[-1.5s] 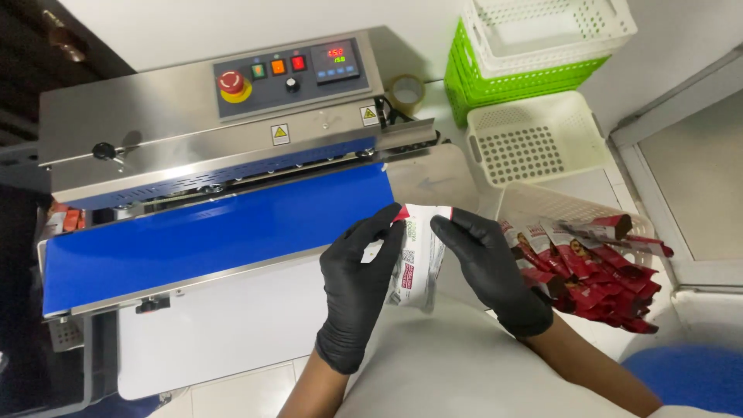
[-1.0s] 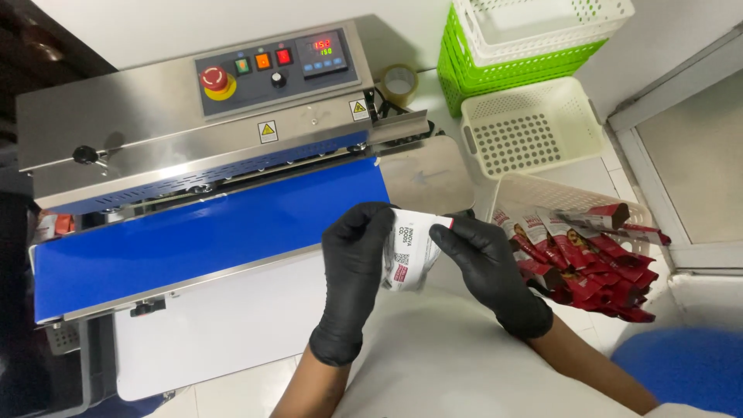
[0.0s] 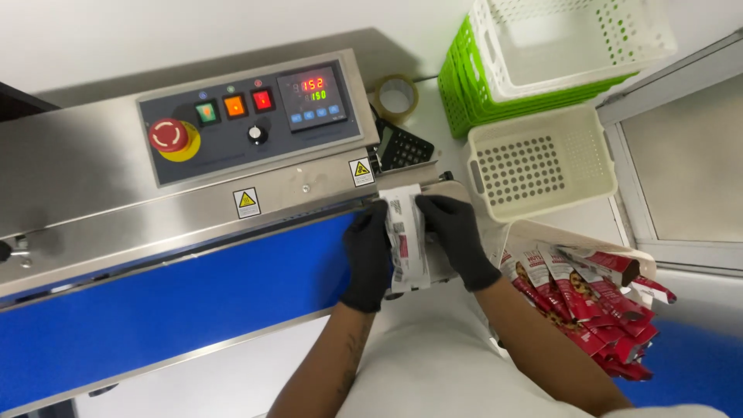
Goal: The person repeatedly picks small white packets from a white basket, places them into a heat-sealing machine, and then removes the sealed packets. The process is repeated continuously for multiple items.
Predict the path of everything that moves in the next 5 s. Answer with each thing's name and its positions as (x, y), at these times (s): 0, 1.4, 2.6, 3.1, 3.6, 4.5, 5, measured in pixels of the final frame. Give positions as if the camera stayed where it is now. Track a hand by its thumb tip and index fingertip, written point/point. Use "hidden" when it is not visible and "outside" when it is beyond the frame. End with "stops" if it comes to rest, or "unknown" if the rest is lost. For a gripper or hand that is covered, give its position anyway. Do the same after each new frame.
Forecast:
white and red packet: (405, 237) (53, 344) (53, 344) (53, 344) (53, 344) hidden hidden
white and red packet: hidden (683, 381) (376, 240) (59, 356) stops
white and red packet: hidden hidden hidden hidden hidden (470, 339) (393, 227)
left hand: (385, 196)/(383, 206) (431, 333)/(426, 309) (337, 206)/(337, 211) (310, 315)/(300, 296) (460, 352)/(442, 302) (420, 249)/(411, 245) (376, 203)/(376, 208)
right hand: (415, 198)/(418, 201) (594, 313)/(592, 301) (381, 200)/(386, 196) (537, 306)/(530, 299) (586, 318)/(578, 302) (428, 259)/(426, 243) (400, 205)/(403, 202)

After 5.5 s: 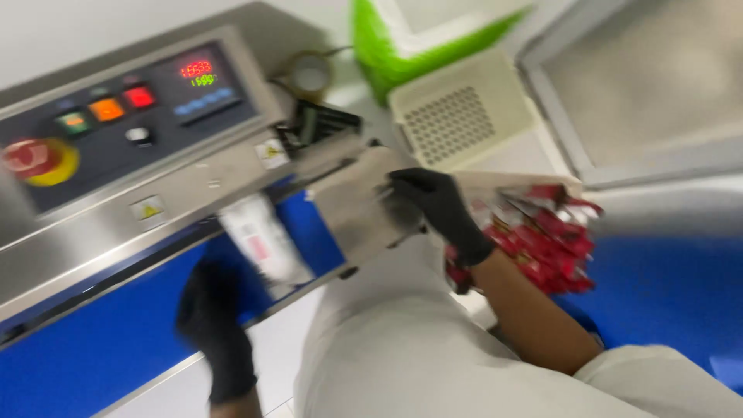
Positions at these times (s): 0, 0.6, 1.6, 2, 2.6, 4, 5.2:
white and red packet: hidden (496, 244) (354, 209) (319, 213) (243, 255) (243, 255) hidden
white and red packet: hidden hidden hidden hidden (560, 210) (318, 196) outside
left hand: (212, 275)/(213, 269) (425, 291)/(409, 254) (342, 186)/(336, 188) (286, 186)/(284, 191) (229, 343)/(226, 311) (334, 179)/(336, 189) (287, 298)/(283, 277)
right hand: (396, 186)/(394, 179) (498, 243)/(506, 233) (364, 182)/(363, 176) (318, 179)/(320, 178) (519, 195)/(527, 172) (346, 176)/(352, 173) (569, 209)/(567, 206)

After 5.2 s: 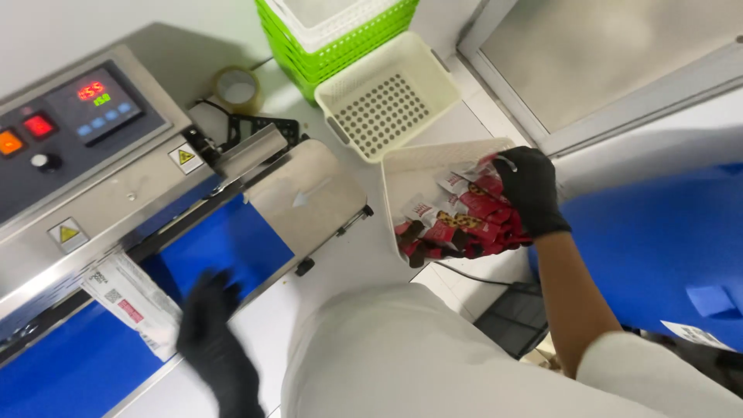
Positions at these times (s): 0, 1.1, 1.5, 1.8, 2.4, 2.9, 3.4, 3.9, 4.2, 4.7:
white and red packet: (490, 170) (289, 204) (262, 220) (220, 244) (220, 244) (220, 244) (220, 244) hidden hidden hidden
white and red packet: hidden hidden hidden hidden (481, 176) (270, 234) (224, 189) (163, 246) stops
white and red packet: hidden hidden hidden hidden hidden hidden hidden hidden (452, 182) (389, 276)
left hand: (218, 292)/(212, 275) (263, 185)/(262, 188) (216, 194)/(222, 200) (159, 265)/(159, 258) (290, 266)/(278, 244) (308, 214)/(300, 215) (236, 181)/(243, 189) (152, 274)/(153, 269) (149, 349)/(129, 335) (370, 265)/(339, 223)
right hand: (492, 163)/(490, 161) (274, 171)/(280, 169) (246, 185)/(253, 183) (254, 192)/(259, 190) (474, 173)/(470, 170) (325, 214)/(319, 197) (262, 175)/(269, 174) (272, 186)/(275, 182) (452, 187)/(461, 179) (446, 206)/(438, 201)

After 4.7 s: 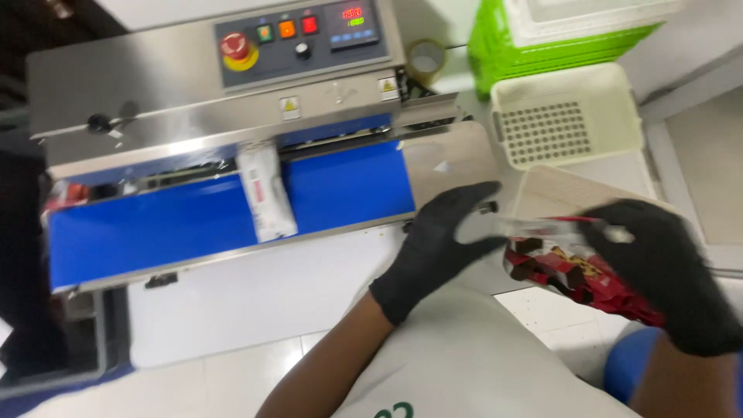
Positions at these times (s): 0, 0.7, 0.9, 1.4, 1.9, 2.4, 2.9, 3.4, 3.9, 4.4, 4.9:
white and red packet: (551, 229) (430, 106) (408, 111) (272, 182) (272, 182) (272, 182) (272, 182) (272, 182) hidden hidden hidden
white and red packet: hidden hidden hidden hidden hidden (540, 265) (534, 204) (446, 162) (412, 159) (347, 171) (347, 171)
white and red packet: hidden hidden hidden hidden hidden hidden hidden (537, 192) (537, 192) (543, 198) (550, 204)
left hand: (499, 237)/(492, 188) (428, 134)/(428, 144) (406, 130)/(408, 140) (317, 160)/(319, 163) (325, 204)/(331, 199) (344, 207)/(344, 200) (524, 233)/(515, 200) (447, 136)/(437, 136) (393, 122)/(393, 127) (304, 195)/(295, 184) (405, 174)/(404, 162)
right hand: (586, 230)/(578, 223) (445, 139)/(447, 140) (420, 132)/(427, 134) (432, 142)/(433, 138) (564, 187)/(560, 175) (542, 275)/(549, 261) (541, 219)/(560, 174) (444, 171)/(445, 160) (417, 128)/(420, 131) (538, 152)/(539, 143) (560, 183)/(562, 185)

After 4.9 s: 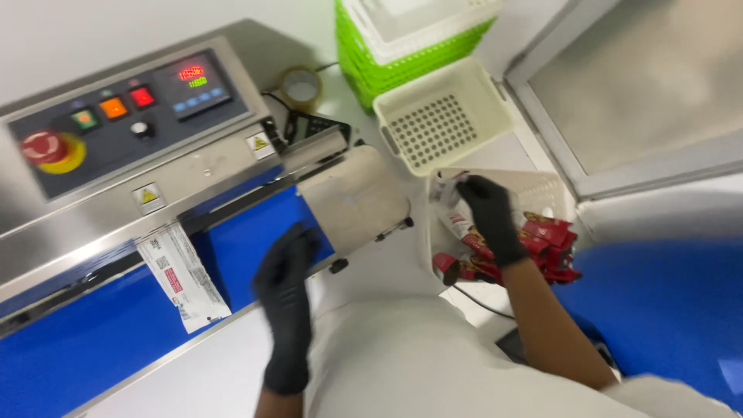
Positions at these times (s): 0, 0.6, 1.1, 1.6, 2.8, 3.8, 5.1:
white and red packet: (453, 207) (347, 204) (315, 203) (252, 237) (252, 237) (252, 237) hidden
white and red packet: hidden hidden hidden hidden (340, 188) (290, 197) (133, 311)
left hand: (302, 241)/(298, 225) (332, 200)/(330, 196) (288, 184)/(286, 186) (201, 257)/(190, 252) (366, 215)/(340, 174) (279, 183)/(281, 188) (417, 269)/(403, 234)
right hand: (455, 187)/(457, 188) (350, 189)/(354, 181) (312, 175)/(317, 174) (359, 185)/(359, 181) (358, 243)/(353, 210) (305, 179)/(311, 177) (441, 227)/(431, 198)

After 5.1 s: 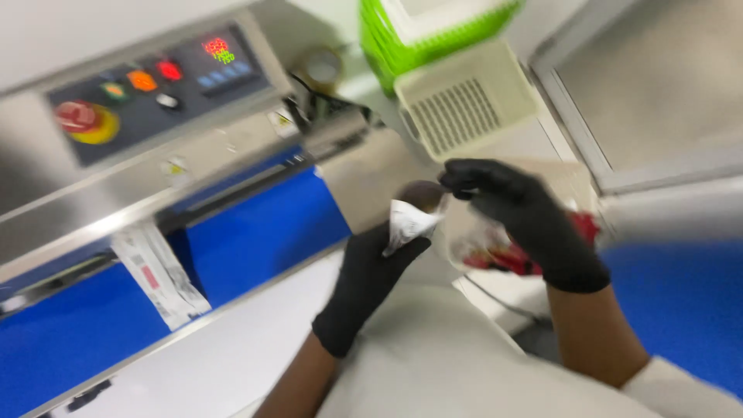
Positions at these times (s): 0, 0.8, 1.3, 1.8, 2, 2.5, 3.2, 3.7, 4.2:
white and red packet: (412, 221) (338, 177) (335, 185) (351, 184) (351, 188) (331, 179) (243, 223) stops
white and red packet: hidden hidden hidden hidden hidden hidden hidden (497, 248) (379, 175)
left hand: (435, 252)/(422, 216) (326, 147)/(331, 161) (325, 159)/(322, 165) (342, 167)/(340, 165) (345, 171)/(340, 173) (313, 156)/(313, 162) (222, 286)/(222, 276) (417, 265)/(401, 219) (405, 195)/(376, 177)
right hand: (462, 210)/(453, 180) (345, 153)/(350, 150) (343, 155)/(347, 152) (372, 165)/(370, 163) (364, 168)/(369, 166) (331, 150)/(337, 148) (478, 185)/(472, 179) (484, 245)/(482, 236) (388, 250)/(388, 234)

